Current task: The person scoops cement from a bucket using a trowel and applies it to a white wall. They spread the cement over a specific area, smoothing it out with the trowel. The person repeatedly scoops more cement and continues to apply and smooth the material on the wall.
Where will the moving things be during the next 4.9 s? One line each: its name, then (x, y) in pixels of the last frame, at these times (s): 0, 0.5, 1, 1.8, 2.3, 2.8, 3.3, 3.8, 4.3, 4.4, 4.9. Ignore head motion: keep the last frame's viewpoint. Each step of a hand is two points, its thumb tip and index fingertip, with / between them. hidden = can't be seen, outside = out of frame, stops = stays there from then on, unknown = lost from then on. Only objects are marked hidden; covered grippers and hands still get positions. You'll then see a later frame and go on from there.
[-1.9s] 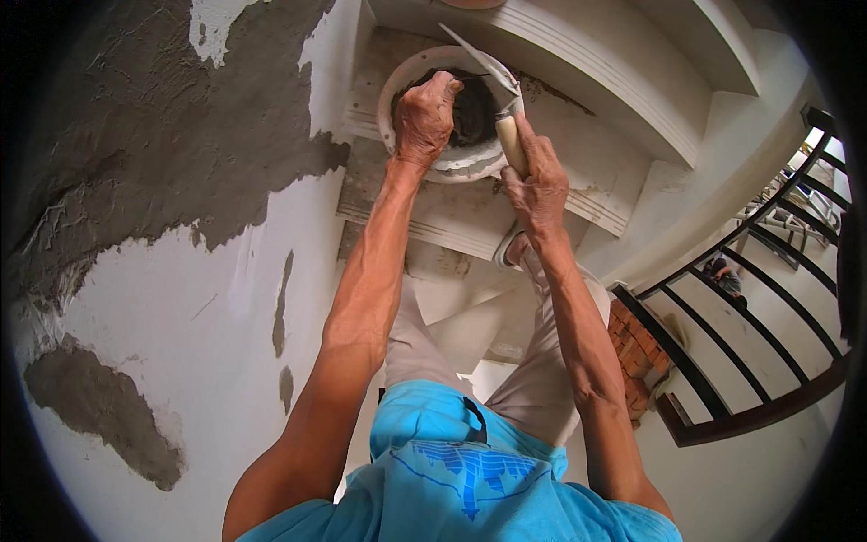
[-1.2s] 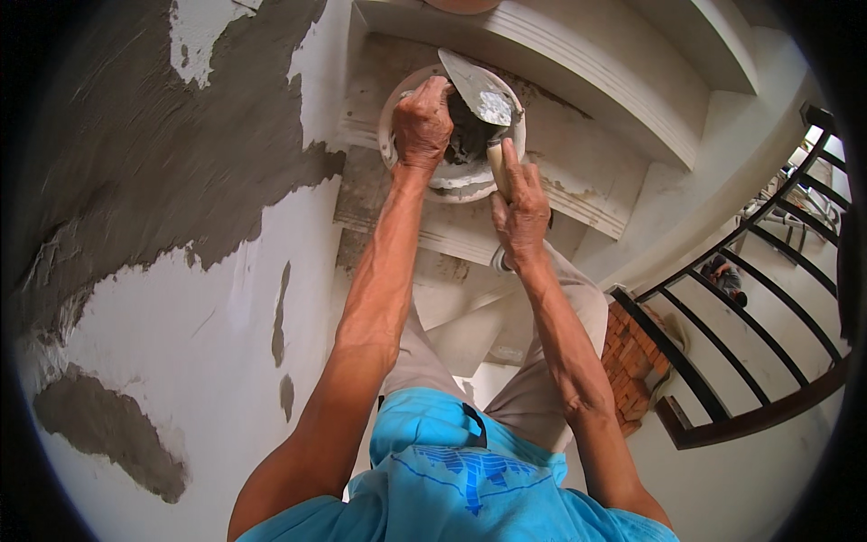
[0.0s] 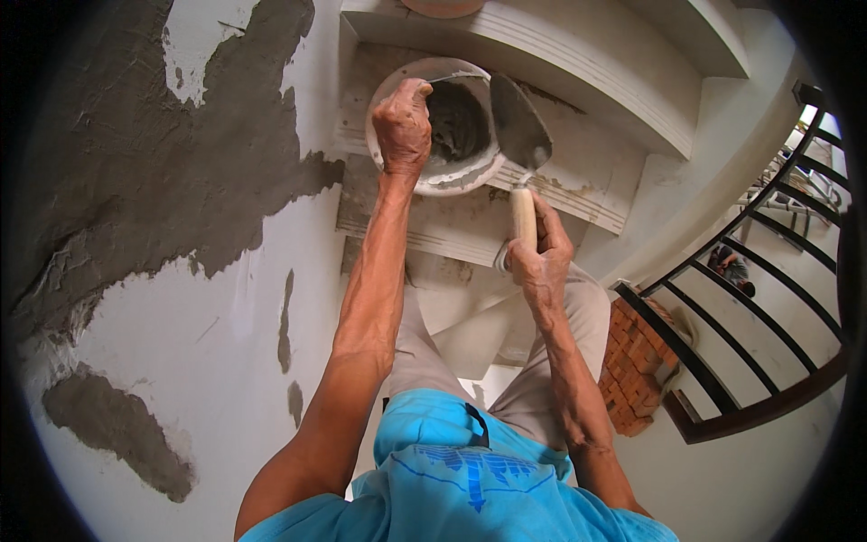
metal trowel with wooden handle: (526, 165) (530, 110) (509, 79) (534, 137) (543, 132) (496, 97) (507, 117) (510, 174) (534, 110) (535, 97) (520, 89)
left hand: (431, 82)/(426, 87) (438, 86)/(433, 87) (441, 86)/(436, 88) (436, 85)/(431, 93) (440, 88)/(433, 90) (446, 96)/(437, 97) (437, 88)/(431, 92) (434, 84)/(428, 86) (431, 100)/(428, 99) (433, 101)/(430, 100) (422, 104)/(417, 101)
right hand: (514, 246)/(526, 196) (575, 187)/(547, 131) (572, 131)/(531, 80) (583, 213)/(556, 173) (543, 212)/(553, 155) (520, 163)/(510, 118) (535, 188)/(522, 143) (542, 238)/(528, 194) (588, 186)/(559, 134) (597, 164)/(559, 115) (587, 154)/(548, 112)

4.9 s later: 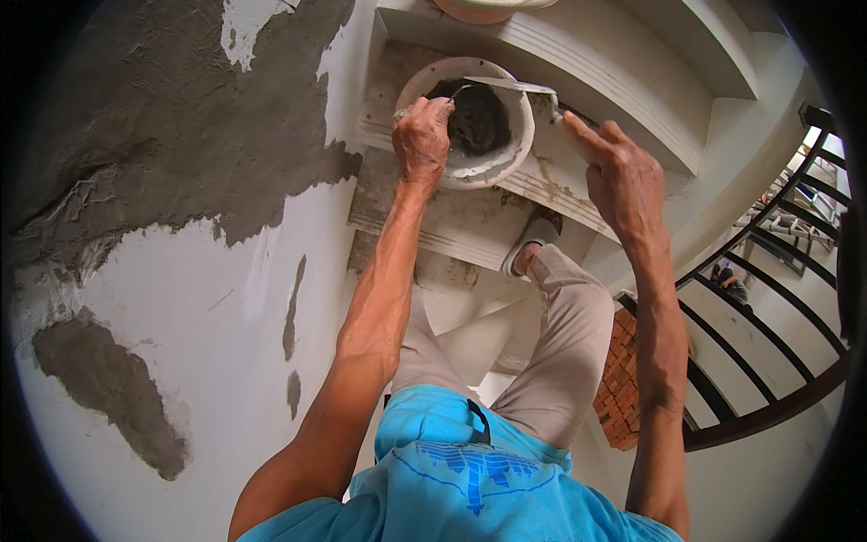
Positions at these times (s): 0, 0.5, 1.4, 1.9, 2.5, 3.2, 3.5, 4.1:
metal trowel with wooden handle: (546, 95) (542, 179) (515, 210) (526, 194) (518, 220) (471, 133) stops
left hand: (450, 102)/(445, 100) (413, 100)/(409, 93) (415, 222)/(416, 211) (424, 200)/(424, 193) (440, 183)/(438, 180) (376, 321)/(377, 313) (368, 350)/(369, 343) (361, 344)/(363, 338)
right hand: (604, 160)/(570, 118) (584, 240)/(562, 206) (550, 244)/(497, 248) (545, 253)/(554, 208) (553, 257)/(548, 220) (505, 131)/(497, 128) (490, 128)/(488, 122) (496, 129)/(493, 130)

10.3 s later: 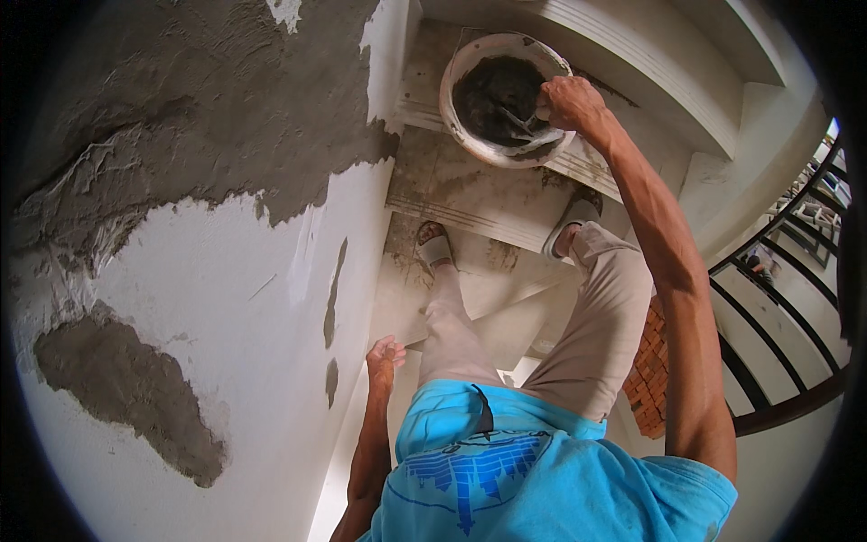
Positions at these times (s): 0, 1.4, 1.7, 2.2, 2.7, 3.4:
metal trowel with wooden handle: (524, 125) (502, 119) (503, 122) (514, 133) (543, 138) (530, 148)
left hand: (392, 344)/(393, 337) (395, 341)/(395, 333) (393, 337)/(393, 330) (388, 336)/(388, 326) (379, 317)/(379, 306) (359, 371)/(348, 334)
right hand: (557, 111)/(547, 102) (537, 144)/(528, 128) (542, 151)/(528, 125) (556, 174)/(538, 150) (575, 197)/(574, 172) (546, 253)/(529, 203)

